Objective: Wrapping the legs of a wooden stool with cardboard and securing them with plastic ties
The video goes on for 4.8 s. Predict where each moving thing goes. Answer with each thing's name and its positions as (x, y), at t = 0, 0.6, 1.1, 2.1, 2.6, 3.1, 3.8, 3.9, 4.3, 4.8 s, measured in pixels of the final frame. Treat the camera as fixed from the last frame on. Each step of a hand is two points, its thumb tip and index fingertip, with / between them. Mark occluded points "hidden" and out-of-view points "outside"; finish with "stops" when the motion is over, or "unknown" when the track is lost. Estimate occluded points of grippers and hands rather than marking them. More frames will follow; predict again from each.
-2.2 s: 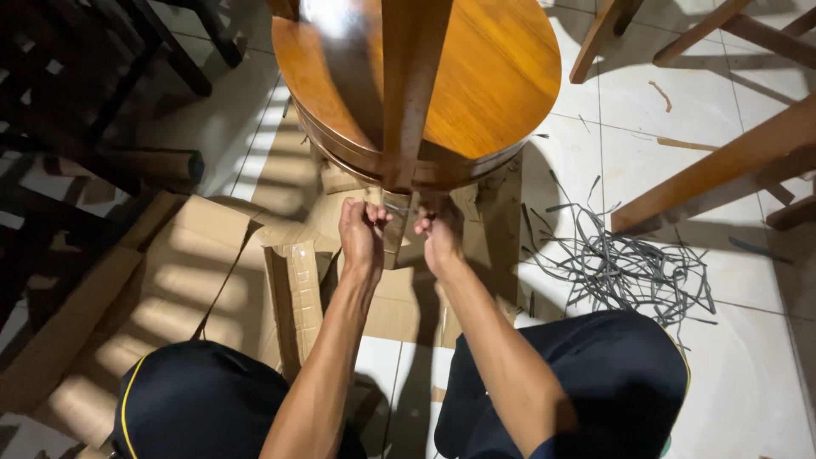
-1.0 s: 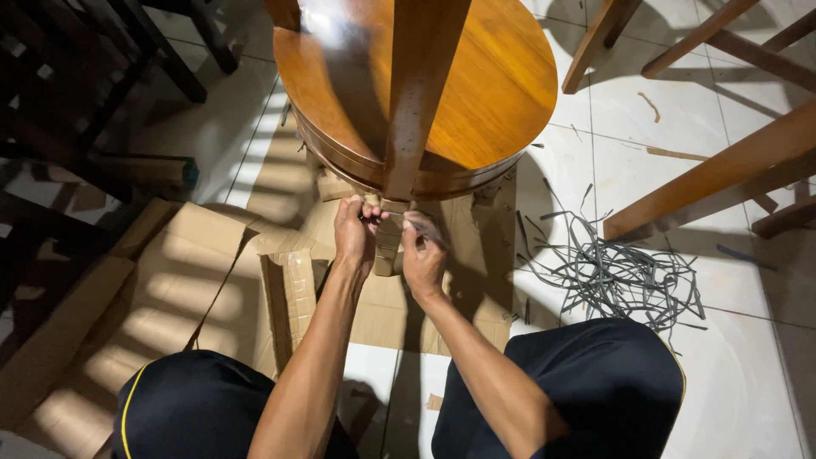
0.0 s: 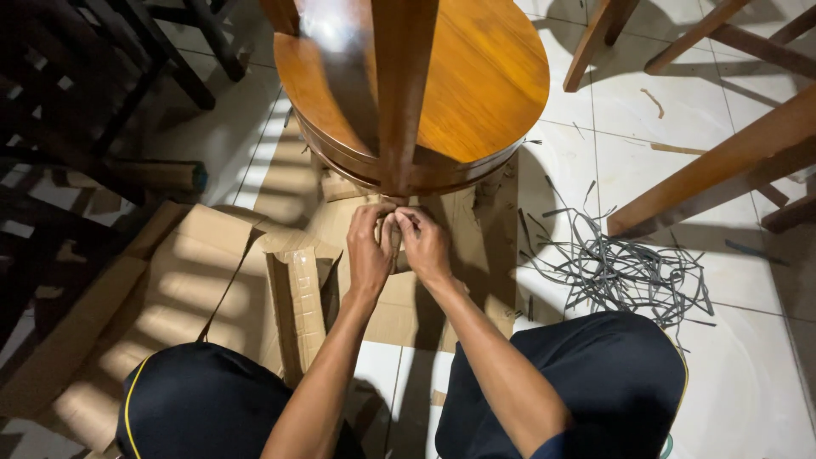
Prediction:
gray plastic tie: hidden hidden hidden hidden hidden hidden hidden hidden (561, 295) (405, 288)
left hand: (390, 214)/(392, 209) (394, 223)/(393, 221) (391, 224)/(395, 221) (396, 222)/(398, 217) (386, 217)/(384, 214) (343, 236)/(345, 238) (372, 314)/(369, 312) (370, 317)/(365, 315) (368, 327)/(366, 325) (400, 284)/(404, 285)
right hand: (402, 220)/(394, 214) (399, 222)/(397, 216) (397, 227)/(392, 219) (399, 225)/(397, 218) (406, 218)/(406, 218) (436, 238)/(434, 246) (506, 306)/(506, 313) (520, 302)/(525, 302) (533, 291)/(534, 283) (405, 305)/(401, 293)

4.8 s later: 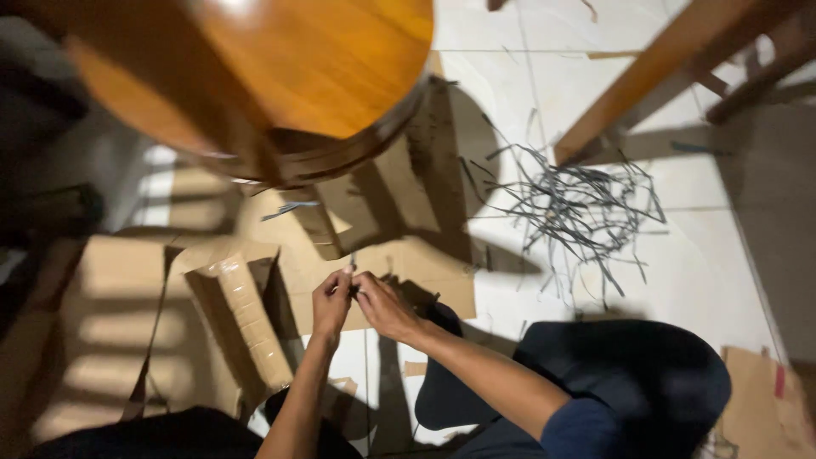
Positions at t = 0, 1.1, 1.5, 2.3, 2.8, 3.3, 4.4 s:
gray plastic tie: (353, 275) (310, 216) (316, 218) (316, 246) (324, 248) (327, 239) (341, 233)
left hand: (346, 274)/(352, 272) (310, 219)/(303, 201) (295, 200)/(303, 197) (283, 241)/(304, 245) (312, 254)/(323, 253) (332, 249)/(337, 245) (335, 225)/(335, 236)
right hand: (358, 293)/(350, 282) (324, 209)/(325, 209) (331, 221)/(337, 219) (349, 234)/(331, 228) (350, 224)/(332, 221) (335, 232)/(316, 224) (333, 238)/(332, 240)

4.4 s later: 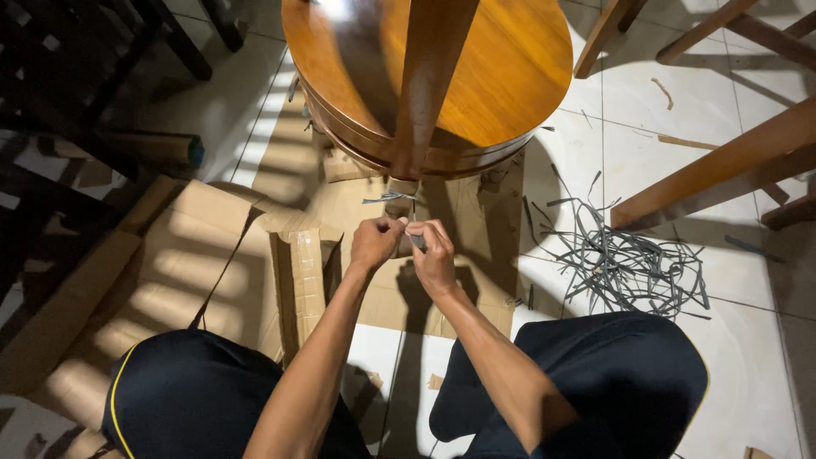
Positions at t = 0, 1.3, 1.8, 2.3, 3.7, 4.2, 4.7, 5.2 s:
gray plastic tie: (411, 232) (398, 210) (407, 210) (408, 213) stops
left hand: (405, 224)/(399, 234) (368, 206)/(367, 205) (370, 213)/(371, 212) (372, 214)/(371, 209) (404, 218)/(404, 217) stops
right hand: (407, 234)/(408, 234) (428, 217)/(422, 219) (421, 212)/(420, 209) (422, 214)/(411, 228) (408, 221)/(407, 217) (412, 232)/(409, 224) (416, 224)/(415, 215) (410, 220)/(410, 217)

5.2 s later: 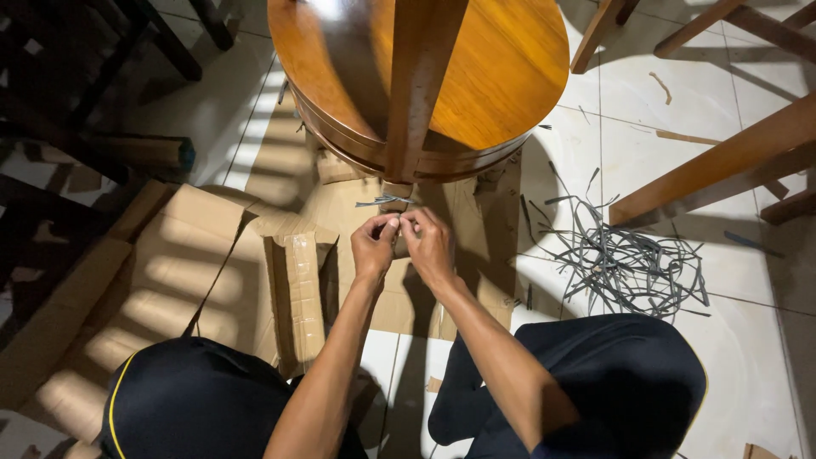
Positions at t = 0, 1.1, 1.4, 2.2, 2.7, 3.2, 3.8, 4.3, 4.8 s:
gray plastic tie: (399, 221) (389, 212) stops
gray plastic tie: hidden hidden hidden hidden hidden hidden (519, 273) (416, 277) (403, 234)
left hand: (395, 221)/(396, 218) (367, 213)/(360, 208) (369, 219)/(365, 208) (370, 214)/(369, 214) (356, 228)/(348, 222) (366, 280)/(364, 278) (371, 272)/(370, 270) (362, 224)/(368, 191) (368, 227)/(368, 230)
right hand: (401, 223)/(400, 221) (408, 220)/(410, 219) (394, 221)/(391, 219) (403, 212)/(401, 219) (451, 247)/(452, 252) (530, 268)/(532, 266) (511, 250)/(513, 249) (417, 243)/(416, 237) (417, 238)/(415, 242)

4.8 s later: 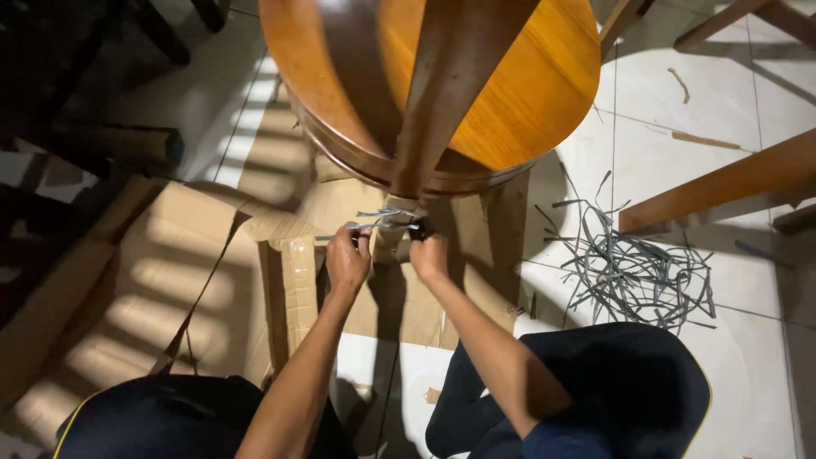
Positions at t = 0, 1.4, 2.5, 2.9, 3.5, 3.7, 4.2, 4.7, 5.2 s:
gray plastic tie: (403, 237) (394, 258) (402, 257) (400, 236) (403, 229) (406, 229) (401, 236) (398, 234) (408, 233)
left hand: (365, 232)/(365, 235) (385, 250)/(391, 240) (367, 237)/(371, 235) (350, 230)/(355, 231) (354, 231)/(360, 235) (350, 229)/(356, 232) (359, 234)/(367, 241) (402, 256)/(409, 260) (401, 243)/(405, 229)
right hand: (417, 238)/(415, 243) (397, 262)/(386, 258) (415, 247)/(416, 251) (434, 225)/(433, 229) (417, 232)/(416, 233) (422, 230)/(421, 230) (419, 238)/(412, 239) (405, 238)/(399, 234) (405, 243)/(401, 244)

